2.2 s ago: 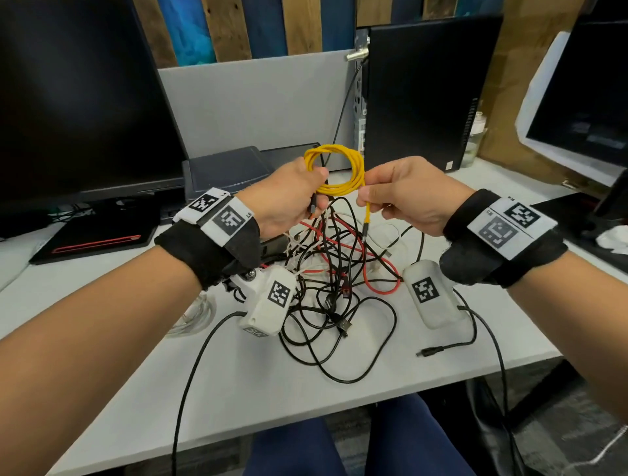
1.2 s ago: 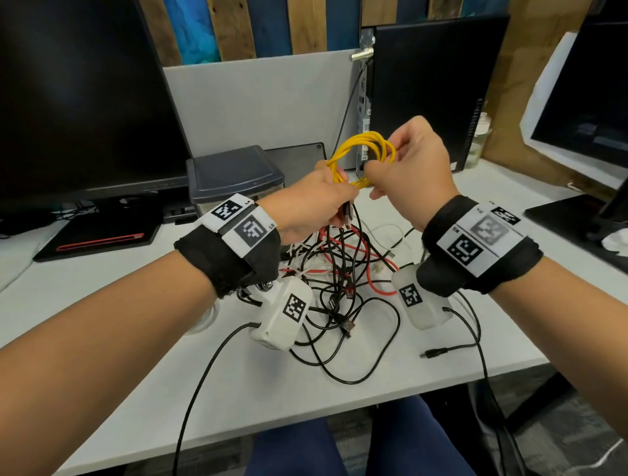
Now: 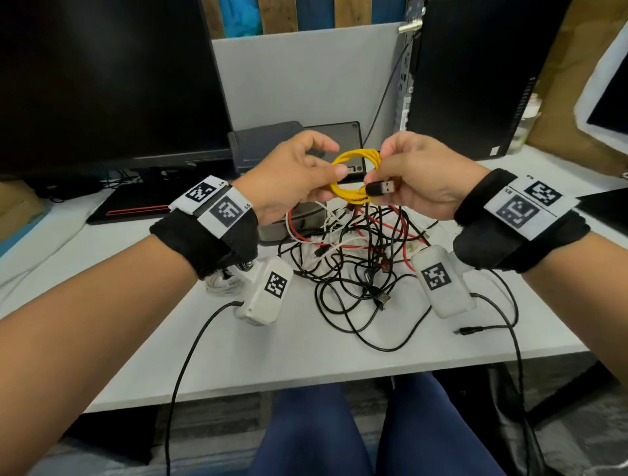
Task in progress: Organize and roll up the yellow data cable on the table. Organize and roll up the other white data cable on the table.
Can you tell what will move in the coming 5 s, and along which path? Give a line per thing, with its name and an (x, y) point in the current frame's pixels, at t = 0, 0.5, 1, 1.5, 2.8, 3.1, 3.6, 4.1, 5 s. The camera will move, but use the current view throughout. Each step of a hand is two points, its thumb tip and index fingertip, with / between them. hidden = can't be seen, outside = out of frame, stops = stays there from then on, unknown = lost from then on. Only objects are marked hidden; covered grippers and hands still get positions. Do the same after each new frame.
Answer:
yellow data cable: (356, 176) (269, 269) (251, 305) stops
white data cable: hidden (299, 232) (305, 209) (320, 105) (386, 131) (362, 157) (400, 187) (369, 170) (381, 143)
left hand: (343, 167)/(339, 150) (260, 264)/(262, 257) (251, 282)/(253, 283) (264, 91)/(281, 108) (366, 228)/(364, 236) (349, 158)/(349, 172) (375, 252)/(380, 265) (357, 171)/(351, 179) (376, 132)/(375, 135)
right hand: (368, 178)/(380, 157) (309, 245)/(314, 248) (311, 181)/(318, 190) (352, 195)/(348, 205) (413, 77)/(399, 77) (390, 150)/(385, 174) (393, 120)/(375, 139) (378, 145)/(390, 182) (382, 146)/(387, 185)

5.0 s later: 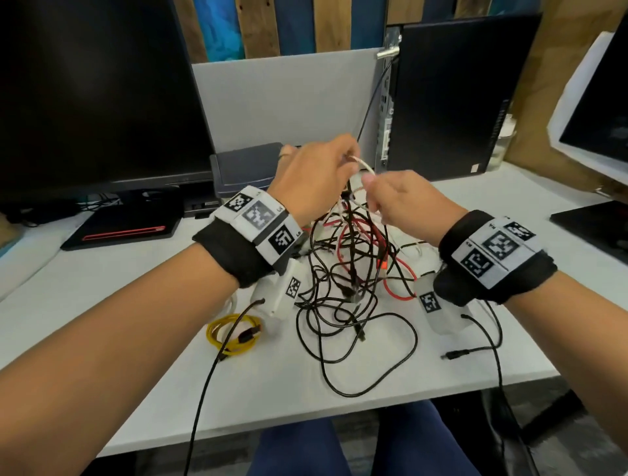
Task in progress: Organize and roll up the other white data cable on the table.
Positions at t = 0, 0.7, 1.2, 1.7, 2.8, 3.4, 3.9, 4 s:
white data cable: (360, 169) (386, 177) (370, 183) (390, 164) (387, 169) (375, 180) (366, 187) (363, 195)
tangle of black and red cables: (353, 270) (360, 271) (365, 270) (360, 242) (359, 267) stops
left hand: (356, 158)/(355, 161) (357, 199)/(357, 212) (363, 225)/(358, 218) (331, 168)/(333, 158) (380, 188)/(373, 188) (364, 177)/(365, 192) (362, 169)/(354, 195) (360, 176)/(346, 199)
right hand: (361, 173)/(368, 211) (377, 187)/(379, 202) (375, 165)/(376, 196) (383, 162)/(388, 184) (403, 144)/(399, 167) (394, 138)/(392, 181) (378, 169)/(368, 178) (372, 177)/(364, 184)

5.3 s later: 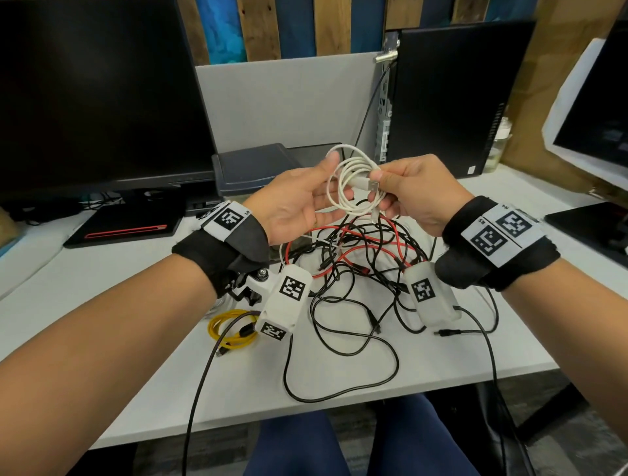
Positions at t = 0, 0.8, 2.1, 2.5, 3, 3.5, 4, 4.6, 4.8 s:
white data cable: (354, 180) (355, 182) (361, 183) (352, 180) (359, 171) (361, 174) (347, 176) (340, 200) (349, 201)
left hand: (338, 162)/(351, 175) (362, 208)/(360, 201) (338, 207)/(332, 211) (322, 175)/(325, 180) (347, 162)/(358, 169) (348, 176)/(346, 170) (320, 179)/(332, 167) (314, 183)/(332, 187) (329, 193)/(343, 193)
right hand: (371, 174)/(361, 181) (375, 168)/(366, 174) (384, 169)/(376, 174) (369, 177)/(362, 185) (376, 165)/(366, 169) (381, 158)/(370, 168) (378, 197)/(366, 194) (376, 216)/(373, 216) (367, 196)/(364, 194)

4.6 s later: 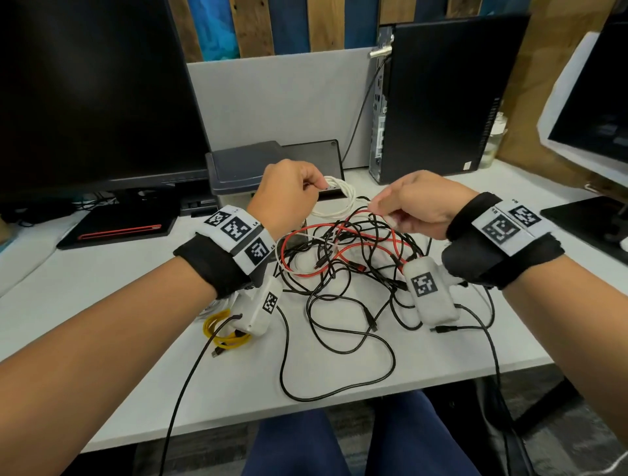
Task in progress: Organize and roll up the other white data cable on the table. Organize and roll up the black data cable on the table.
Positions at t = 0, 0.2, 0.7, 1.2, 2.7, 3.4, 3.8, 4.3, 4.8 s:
white data cable: (335, 197) (343, 198) (364, 180) (301, 231) (172, 342) stops
black data cable: hidden hidden hidden hidden (283, 240) (283, 143) (326, 122) (320, 113) (335, 106)
left hand: (308, 180)/(326, 185) (324, 190)/(338, 190) (344, 190)/(351, 180) (297, 221)/(306, 221) (254, 186)/(271, 222) (184, 119)/(206, 128) (292, 122)/(274, 96) (251, 55)/(270, 75) (294, 160)/(266, 121)
right hand: (371, 213)/(368, 213) (361, 193)/(358, 191) (370, 182)/(386, 174) (318, 216)/(325, 211) (303, 173)/(298, 173) (357, 178)/(361, 195) (336, 119)/(329, 118) (347, 216)/(342, 225) (364, 118)/(358, 131)

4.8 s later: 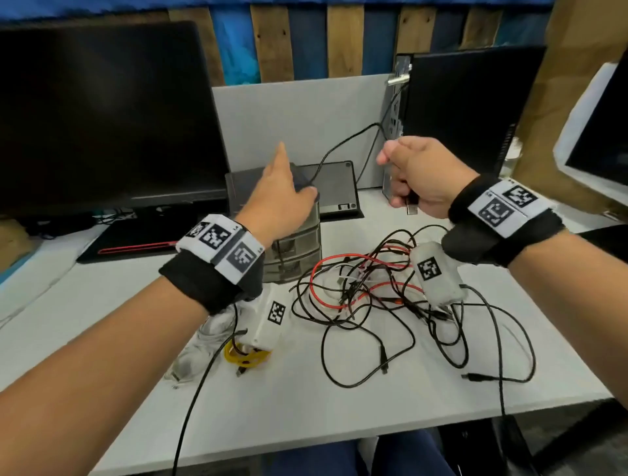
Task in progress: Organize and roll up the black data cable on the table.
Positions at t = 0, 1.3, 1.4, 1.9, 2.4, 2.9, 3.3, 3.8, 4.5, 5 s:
black data cable: (358, 137) (359, 185) (358, 191) (390, 214) (364, 181) (375, 190) (363, 195) (393, 196) (388, 171) (386, 188)
left hand: (316, 188)/(289, 149) (337, 163)/(345, 181) (335, 155)/(346, 169) (345, 267)/(340, 281) (342, 191)/(338, 206) (355, 239)/(350, 249) (333, 177)/(335, 186) (357, 276)/(360, 285) (355, 240)/(362, 244) (354, 213)/(356, 221)
right hand: (386, 148)/(380, 162) (359, 177)/(349, 201) (351, 168)/(345, 210) (391, 152)/(378, 166) (377, 147)/(372, 179) (362, 194)/(365, 211) (370, 160)/(376, 201) (390, 157)/(380, 177) (400, 130)/(400, 162) (370, 196)/(378, 216)

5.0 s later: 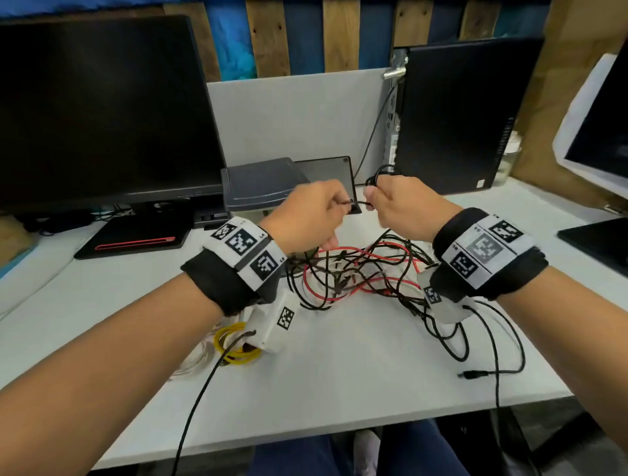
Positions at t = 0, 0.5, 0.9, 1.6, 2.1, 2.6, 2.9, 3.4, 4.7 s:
black data cable: (379, 180) (397, 144) (402, 136) (362, 193) (389, 161) (388, 154) (390, 144) (375, 160) (372, 177)
left hand: (347, 205)/(349, 213) (343, 254)/(337, 261) (332, 208)/(338, 217) (343, 194)/(340, 200) (330, 208)/(344, 214) (351, 253)/(341, 267) (344, 237)/(316, 272) (326, 198)/(327, 192) (330, 191)/(335, 203)
right hand: (363, 187)/(371, 208) (404, 101)/(402, 133) (425, 85)/(415, 123) (349, 187)/(366, 212) (397, 127)/(398, 158) (403, 114)/(400, 146) (406, 103)/(401, 137) (391, 123)/(389, 154) (390, 148)/(375, 167)

